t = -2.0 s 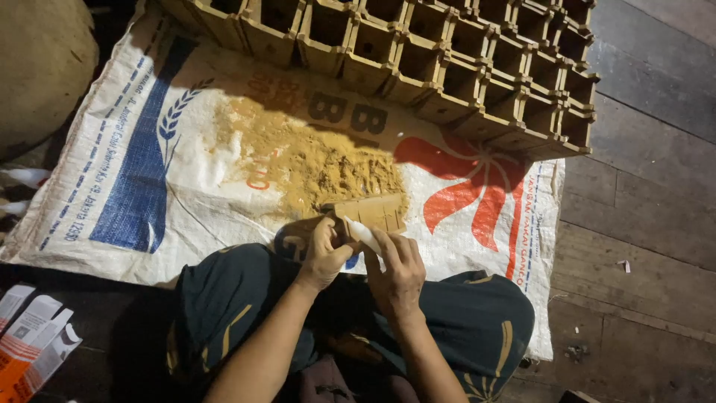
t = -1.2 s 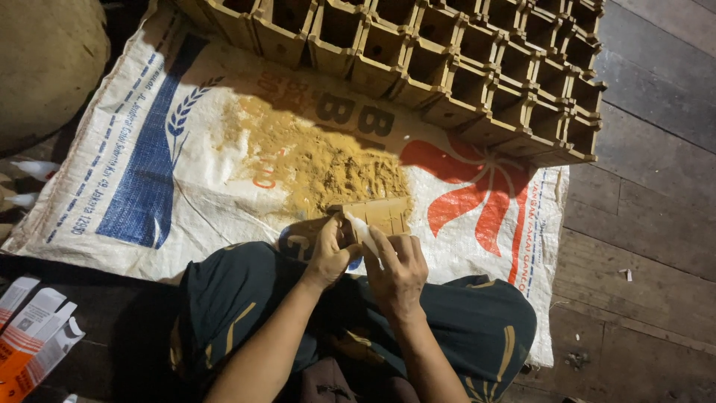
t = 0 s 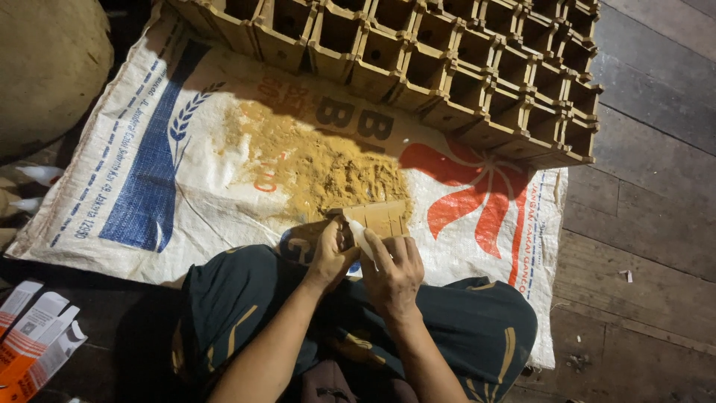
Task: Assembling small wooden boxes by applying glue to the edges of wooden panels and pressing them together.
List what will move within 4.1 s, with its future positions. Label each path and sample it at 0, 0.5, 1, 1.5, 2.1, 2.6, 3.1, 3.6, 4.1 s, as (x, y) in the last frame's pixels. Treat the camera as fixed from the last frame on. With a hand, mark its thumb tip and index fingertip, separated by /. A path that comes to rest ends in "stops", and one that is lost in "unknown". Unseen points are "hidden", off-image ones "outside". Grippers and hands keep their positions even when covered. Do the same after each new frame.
small white glue bottle: (362, 237) (368, 236) (375, 236) (383, 235) (394, 235) (401, 234) (407, 232) (414, 233) (407, 240)
right hand: (367, 241)/(366, 235) (370, 240)/(372, 234) (379, 240)/(379, 234) (384, 240)/(387, 233) (395, 238)/(396, 230) (400, 236)/(402, 231) (406, 237)/(410, 230) (411, 239)/(417, 230) (402, 246)/(406, 238)

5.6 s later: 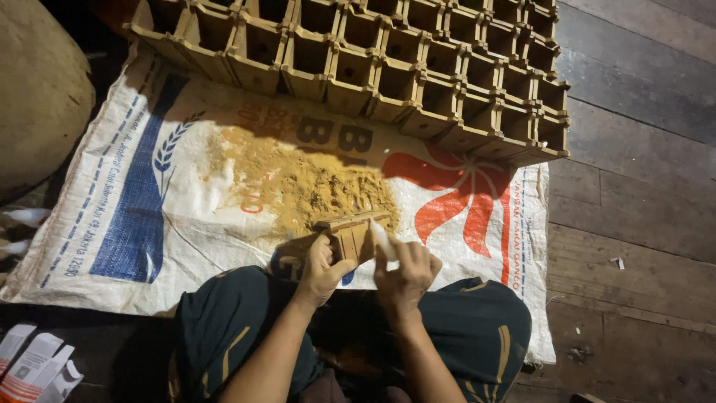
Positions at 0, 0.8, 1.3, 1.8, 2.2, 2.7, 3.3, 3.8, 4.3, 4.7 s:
small wooden box: (356, 236) (247, 175) (304, 202) (303, 201) (298, 203) (305, 231) (334, 249) (325, 234) (314, 211) (292, 197)
small white glue bottle: (383, 241) (436, 231) (427, 224) stops
left hand: (355, 261)/(350, 240) (270, 206)/(254, 192) (293, 225)/(283, 211) (293, 222)/(283, 205) (292, 225)/(279, 208) (293, 248)/(277, 224) (317, 262)/(304, 234) (300, 237)/(283, 235) (286, 208)/(285, 196) (260, 184)/(260, 182)
right hand: (382, 247)/(388, 240) (428, 233)/(441, 229) (429, 230)/(461, 218) (441, 224)/(453, 214) (437, 227)/(439, 214) (363, 288)/(371, 286) (351, 346)/(371, 358) (373, 289)/(363, 293) (376, 238)/(378, 218) (349, 227)/(356, 206)

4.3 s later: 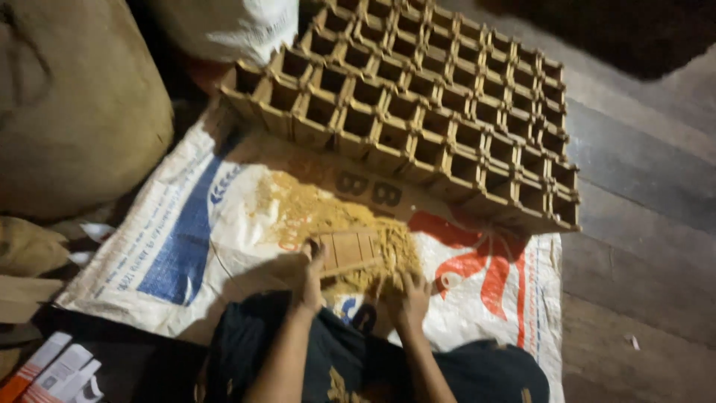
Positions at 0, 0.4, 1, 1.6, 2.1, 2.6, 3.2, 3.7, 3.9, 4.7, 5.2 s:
small wooden box: (345, 251) (328, 235) (352, 250) (362, 254) stops
left hand: (323, 244)/(320, 233) (305, 219)/(298, 218) (334, 239)/(327, 247) (348, 248)/(350, 245) (348, 254)/(351, 245) (354, 249)/(358, 241) (347, 245)/(346, 252) (341, 237)/(342, 251) (340, 242)/(342, 250) stops
right hand: (391, 287)/(397, 267) (367, 272)/(377, 253) (394, 274)/(395, 272) (383, 279)/(391, 272) (381, 282)/(391, 274) (377, 281)/(390, 275) (368, 290)/(367, 280) (367, 290)/(372, 287) (393, 278)/(395, 283) (368, 287)/(384, 267) (372, 291)/(371, 278)

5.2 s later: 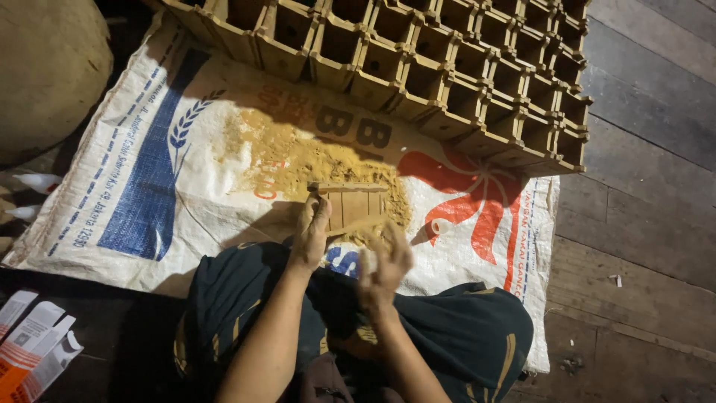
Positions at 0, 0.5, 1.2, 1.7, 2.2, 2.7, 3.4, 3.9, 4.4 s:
left hand: (327, 199)/(333, 203) (313, 184)/(324, 174) (321, 184)/(332, 176) (315, 194)/(329, 183) (319, 192)/(335, 175) (311, 194)/(327, 171) (319, 206)/(334, 194) (324, 197)/(348, 184) (323, 209)/(343, 197)
right hand: (362, 246)/(361, 232) (376, 240)/(380, 242) (329, 247)/(336, 227) (341, 251)/(344, 231) (332, 253)/(333, 229) (368, 248)/(368, 238) (338, 241)/(345, 234) (343, 232)/(355, 223) (348, 230)/(355, 223)

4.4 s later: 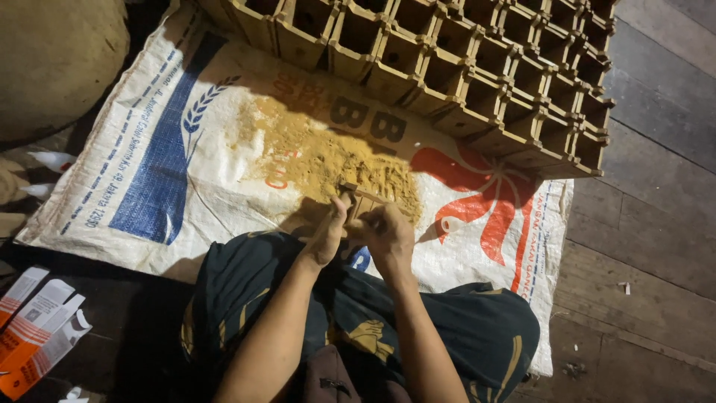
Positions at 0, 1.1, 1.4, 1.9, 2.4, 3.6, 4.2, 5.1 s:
left hand: (334, 202)/(354, 191) (315, 191)/(338, 180) (322, 198)/(343, 184) (342, 187)/(352, 171) (336, 197)/(358, 181) (329, 191)/(352, 169) (315, 202)/(333, 184) (330, 203)/(348, 191)
right hand: (358, 224)/(366, 218) (397, 242)/(400, 243) (396, 235)/(398, 237) (393, 238)/(403, 229) (397, 232)/(402, 225) (355, 245)/(362, 222) (387, 243)/(391, 244) (355, 234)/(370, 229)

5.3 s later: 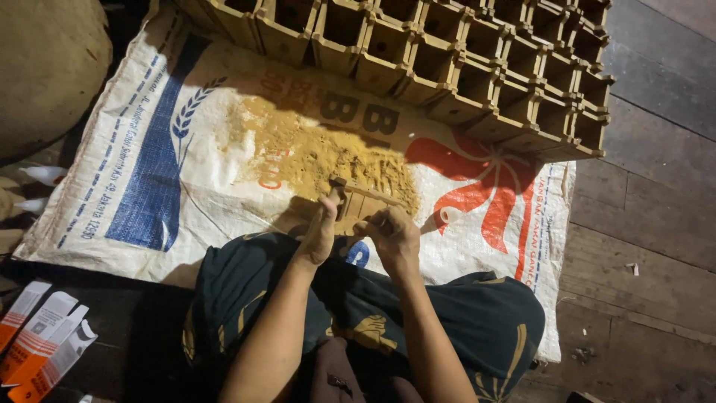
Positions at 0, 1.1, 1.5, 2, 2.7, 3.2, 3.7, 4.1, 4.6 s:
left hand: (323, 195)/(344, 178) (321, 184)/(347, 164) (319, 191)/(341, 171) (328, 191)/(358, 172) (338, 195)/(365, 176) (313, 197)/(338, 177) (314, 194)/(342, 173) (321, 196)/(350, 171) (314, 196)/(342, 172)
right hand: (359, 224)/(371, 223) (397, 240)/(394, 233) (404, 224)/(406, 228) (353, 225)/(364, 223) (371, 215)/(381, 213) (396, 244)/(395, 238) (389, 224)/(396, 227) (391, 226)/(402, 223) (393, 227)/(406, 211)

